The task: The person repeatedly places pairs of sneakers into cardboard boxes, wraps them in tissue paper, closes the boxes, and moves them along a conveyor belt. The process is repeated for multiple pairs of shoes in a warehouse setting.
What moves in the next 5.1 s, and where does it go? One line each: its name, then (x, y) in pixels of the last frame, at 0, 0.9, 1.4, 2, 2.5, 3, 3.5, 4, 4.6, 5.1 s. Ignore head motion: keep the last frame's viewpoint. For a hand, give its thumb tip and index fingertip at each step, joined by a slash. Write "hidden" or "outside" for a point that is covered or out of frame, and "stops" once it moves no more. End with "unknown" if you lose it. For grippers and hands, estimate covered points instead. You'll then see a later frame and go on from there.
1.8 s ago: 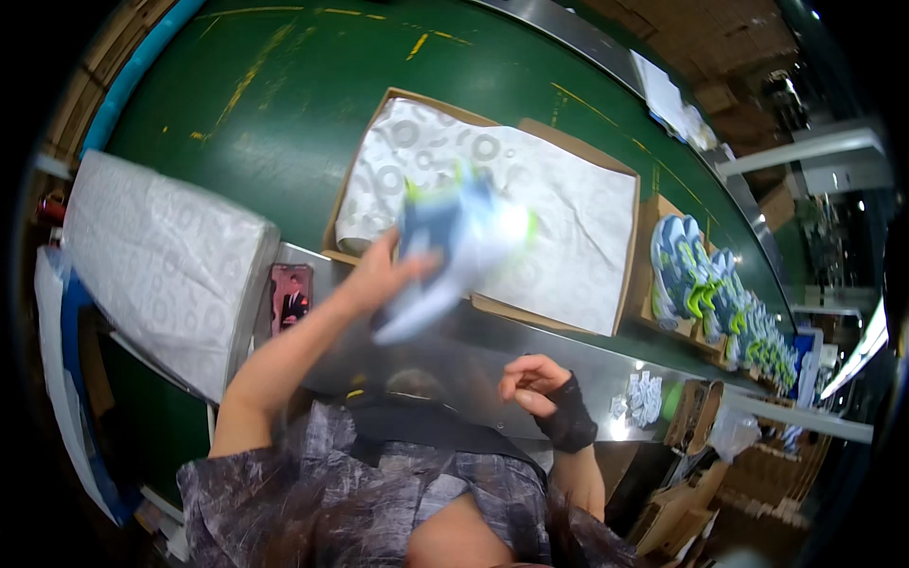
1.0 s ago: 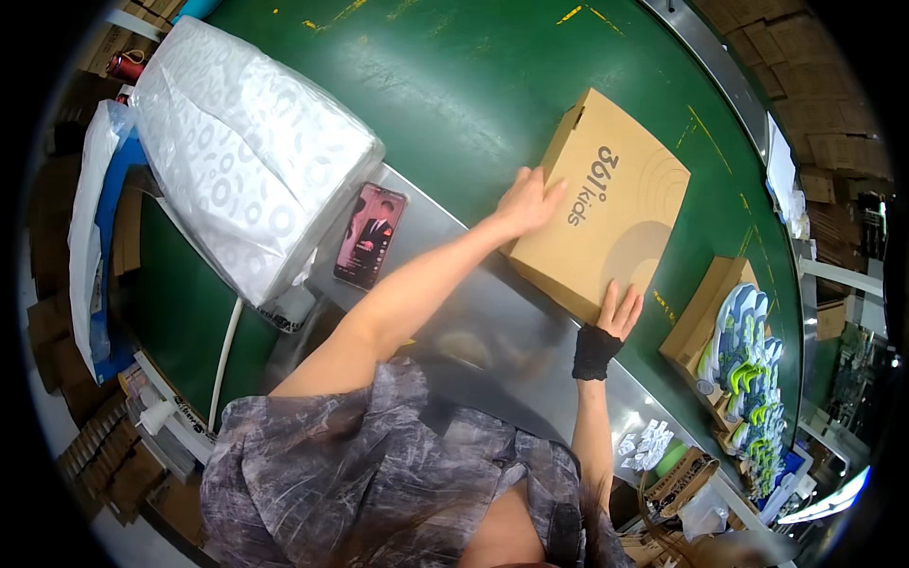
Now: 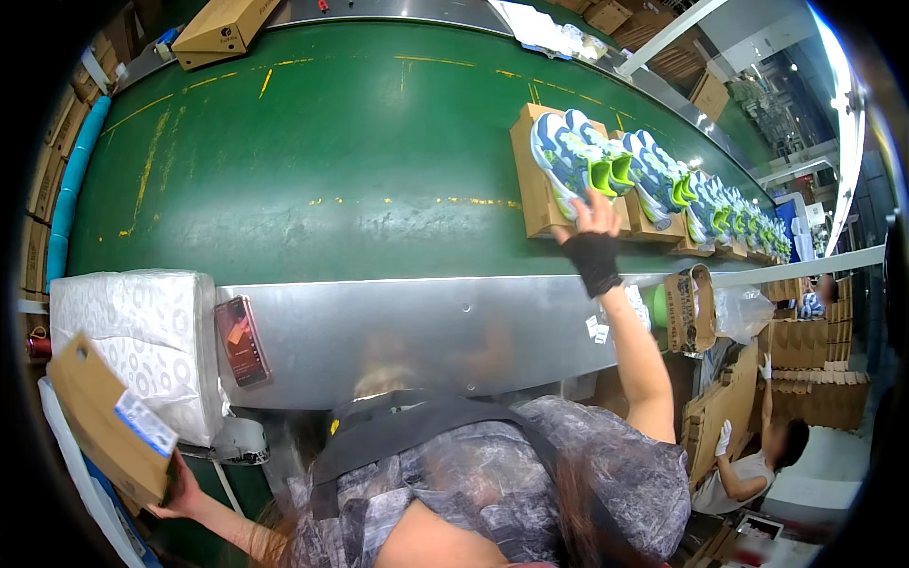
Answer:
brown cardboard shoebox: (114, 422) (163, 538) stops
brown cardboard shoebox: (547, 185) (547, 185) (535, 166) (430, 196) (399, 210) stops
blue and lime sneaker: (565, 168) (437, 367) (433, 371) (433, 371) (433, 371) (433, 371) (433, 371) (433, 371) (433, 375) (416, 140)
blue and lime sneaker: (596, 152) (423, 316) (437, 319) stops
white patterned tissue sheet: hidden hidden hidden hidden (139, 359) (123, 367) (350, 184) (464, 210) (481, 188) (428, 165)
small white desiccant packet: hidden hidden hidden hidden (498, 233) (368, 193) hidden hidden hidden hidden
left hand: (143, 487)/(145, 465) (482, 284)/(459, 283) (516, 274)/(491, 229) (395, 269)/(384, 259) (167, 363)/(161, 368) (86, 370)/(95, 367) (443, 168)/(420, 115) (265, 210)/(248, 172) (308, 225)/(308, 227) (253, 192)/(254, 189)
right hand: (557, 235)/(570, 206) (506, 337)/(495, 323) (563, 230)/(578, 195) (591, 315)/(600, 312) (506, 231)/(519, 201) (373, 300)/(364, 255) (521, 123)/(534, 105) (674, 230)/(671, 234) (483, 395)/(476, 375) (440, 177)/(438, 178)

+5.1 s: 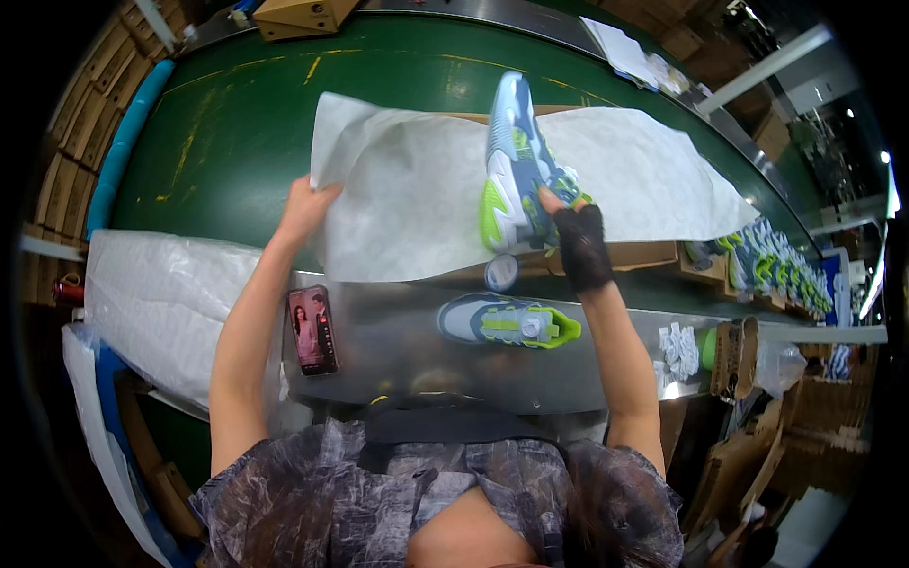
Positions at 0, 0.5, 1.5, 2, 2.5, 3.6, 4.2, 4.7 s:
brown cardboard shoebox: (568, 248) (568, 248) (568, 248) (527, 197) (471, 190) hidden (274, 567) (274, 567)
blue and lime sneaker: (508, 322) (508, 322) (474, 290) (473, 207) hidden hidden hidden hidden
blue and lime sneaker: (696, 222) (696, 222) (696, 222) (696, 222) (696, 222) (696, 222) (665, 246) (554, 379)
blue and lime sneaker: (715, 208) (715, 208) (715, 208) (715, 208) (715, 208) (715, 208) (694, 226) (543, 332)
white patterned tissue sheet: (518, 185) (508, 191) (497, 193) (497, 193) hidden hidden hidden hidden
left hand: (343, 186)/(341, 181) (465, 225)/(462, 193) (477, 329)/(466, 258) (485, 216)/(479, 221) (405, 205)/(399, 196) (226, 438)/(236, 416) (397, 362)/(385, 347) (603, 319)/(574, 313)
right hand: (541, 207)/(536, 206) (507, 247)/(525, 216) (493, 324)/(492, 299) (541, 287)/(544, 277) (508, 275)/(492, 245) (667, 264)/(685, 246) (682, 280)/(698, 256) (644, 300)/(648, 280)

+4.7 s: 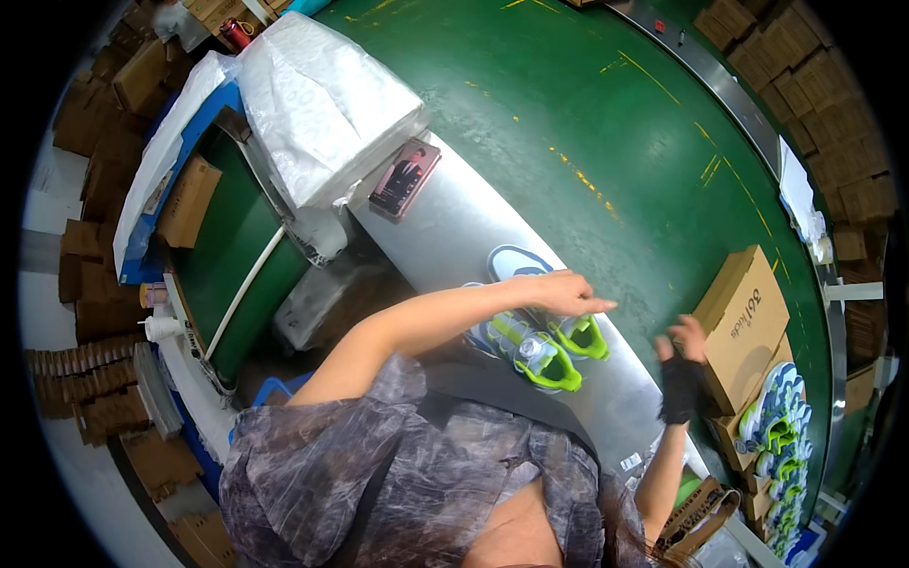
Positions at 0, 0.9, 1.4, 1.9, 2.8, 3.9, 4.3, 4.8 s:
brown cardboard shoebox: (741, 324) (749, 302) (740, 318) (679, 268) (594, 164) stops
white patterned tissue sheet: hidden hidden hidden hidden hidden (347, 59) (668, 140) (626, 296)
small white desiccant packet: hidden hidden hidden hidden (674, 424) (568, 148) hidden hidden
left hand: (608, 315)/(590, 302) (567, 390)/(607, 347) (574, 223)/(589, 188) (571, 229)/(558, 217) (436, 113)/(439, 104) (324, 13)/(329, 17) (680, 146)/(692, 97) (515, 124)/(513, 65)
right hand: (658, 351)/(674, 332) (680, 359)/(725, 348) (716, 384)/(734, 372) (677, 445)/(681, 460) (685, 420)/(683, 414) (532, 245)/(552, 194) (724, 204)/(737, 211) (747, 428)/(744, 413)

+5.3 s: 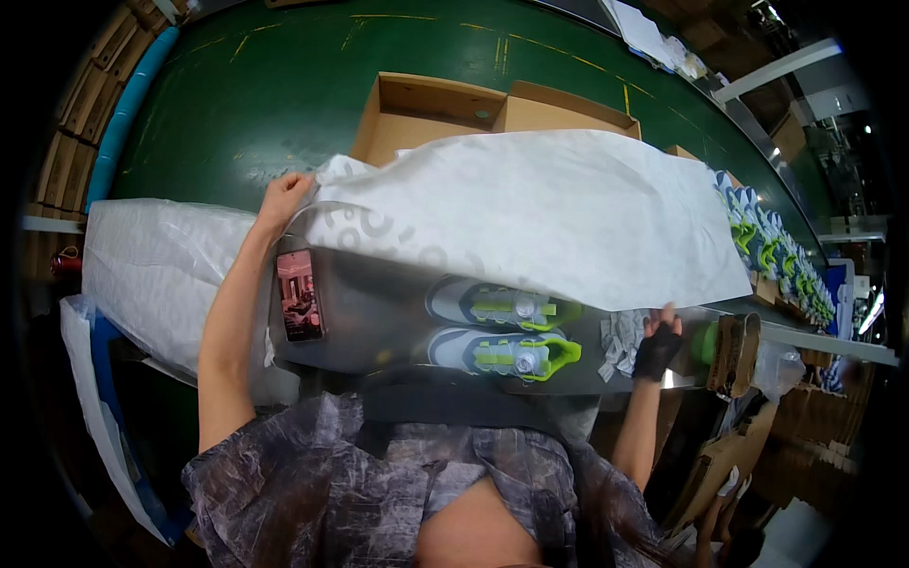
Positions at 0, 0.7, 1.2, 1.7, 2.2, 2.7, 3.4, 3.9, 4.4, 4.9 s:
brown cardboard shoebox: (497, 121) (497, 121) (497, 121) (497, 121) (497, 121) (497, 121) (429, 152) (510, 200) (525, 218) (529, 216)
blue and lime sneaker: (504, 354) (509, 151) (396, 177) hidden hidden hidden hidden hidden hidden hidden
blue and lime sneaker: (504, 305) (504, 305) (504, 305) (504, 305) (498, 297) (430, 139) hidden hidden hidden hidden
white patterned tissue sheet: (525, 213) (489, 164) (489, 153) (480, 166) (428, 146) (428, 146) hidden hidden hidden hidden
left hand: (318, 182)/(318, 190) (304, 95)/(307, 83) (194, 148)/(176, 136) (451, 195)/(433, 145) (457, 308)/(449, 241) (409, 134)/(414, 149) (373, 153)/(381, 173) (468, 188)/(452, 190) (476, 238)/(451, 220) (472, 212)/(476, 208)
right hand: (663, 315)/(668, 306) (545, 195)/(536, 197) (417, 179)/(419, 192) (599, 235)/(616, 214) (509, 331)/(526, 316) (491, 304)/(494, 276) (491, 236)/(466, 199) (520, 309)/(529, 258) (483, 315)/(489, 293) (611, 307)/(630, 284)

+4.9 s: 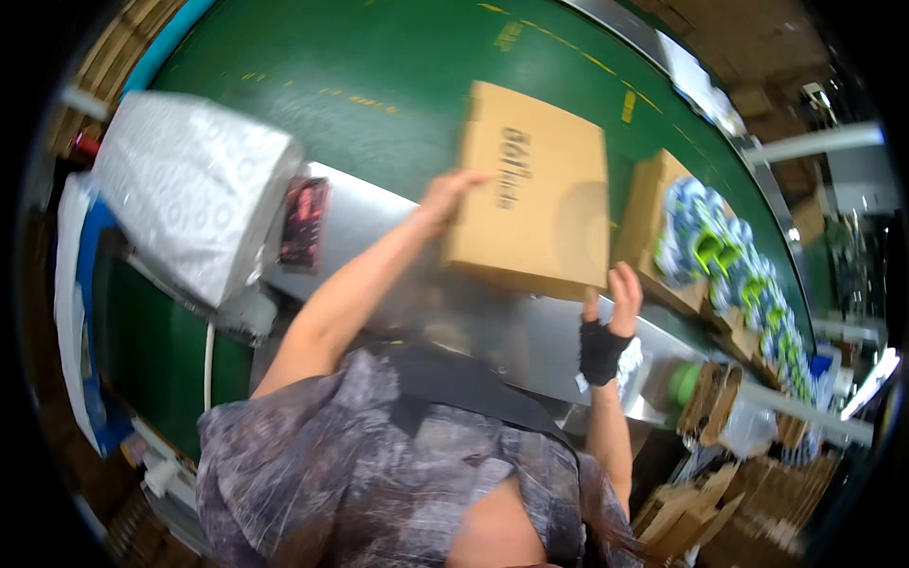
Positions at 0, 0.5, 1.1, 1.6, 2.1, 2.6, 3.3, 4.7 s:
brown cardboard shoebox: (531, 192) (187, 224) (175, 407) (175, 407) hidden hidden hidden hidden
brown cardboard shoebox: (650, 234) (650, 234) (650, 234) (664, 241) (599, 209) (524, 119) stops
blue and lime sneaker: (682, 231) (687, 234) (523, 287) (457, 325) stops
blue and lime sneaker: (710, 227) (722, 240) (555, 236) (502, 283) stops
white patterned tissue sheet: hidden hidden hidden hidden hidden hidden (197, 185) (553, 167)
small white desiccant packet: hidden hidden hidden hidden hidden (620, 330) (488, 176) hidden
left hand: (480, 176)/(485, 177) (136, 306)/(148, 285) (508, 227)/(494, 191) (564, 288)/(544, 252) (497, 232)/(480, 215) (352, 174)/(352, 169) (157, 180)/(157, 186) (406, 113)/(399, 117)
right hand: (591, 293)/(614, 272) (677, 275)/(701, 250) (566, 332)/(563, 321) (628, 275)/(652, 242) (625, 335)/(635, 332) (617, 337)/(622, 331) (472, 242)/(472, 205) (704, 323)/(698, 334)

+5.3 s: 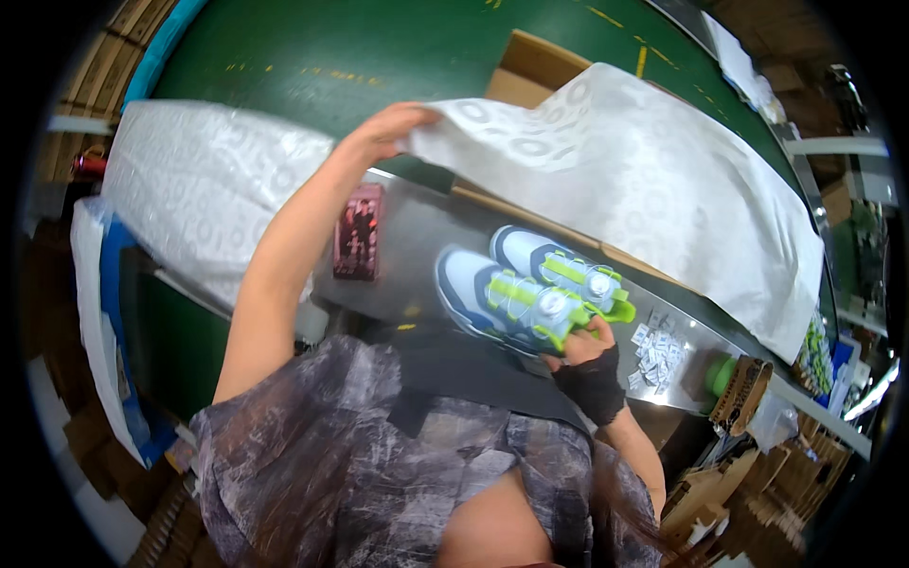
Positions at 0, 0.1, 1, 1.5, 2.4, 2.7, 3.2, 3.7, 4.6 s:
brown cardboard shoebox: (568, 163) (568, 163) (568, 163) (568, 163) (581, 153) (621, 145) (603, 140) (537, 120) (472, 167)
blue and lime sneaker: (511, 302) (550, 251) hidden hidden hidden hidden hidden hidden hidden
blue and lime sneaker: (562, 273) (562, 273) (562, 273) (562, 273) (557, 132) (585, 139) (571, 133) hidden hidden
white patterned tissue sheet: (625, 177) (629, 170) (614, 138) (594, 142) (598, 109) (598, 109) (595, 95) hidden hidden
left hand: (436, 119)/(445, 119) (406, 112)/(419, 111) (504, 110)/(497, 70) (554, 175)/(552, 131) (564, 120)/(544, 138) (577, 141)/(572, 159) (644, 182)/(637, 181) (470, 119)/(463, 116) (338, 233)/(373, 210)
right hand: (550, 353)/(555, 334) (586, 324)/(592, 306) (552, 198)/(569, 154) (653, 307)/(654, 300) (622, 236)/(617, 230) (628, 233)/(647, 227) (597, 245)/(613, 236) (559, 223)/(547, 175) (624, 308)/(656, 286)

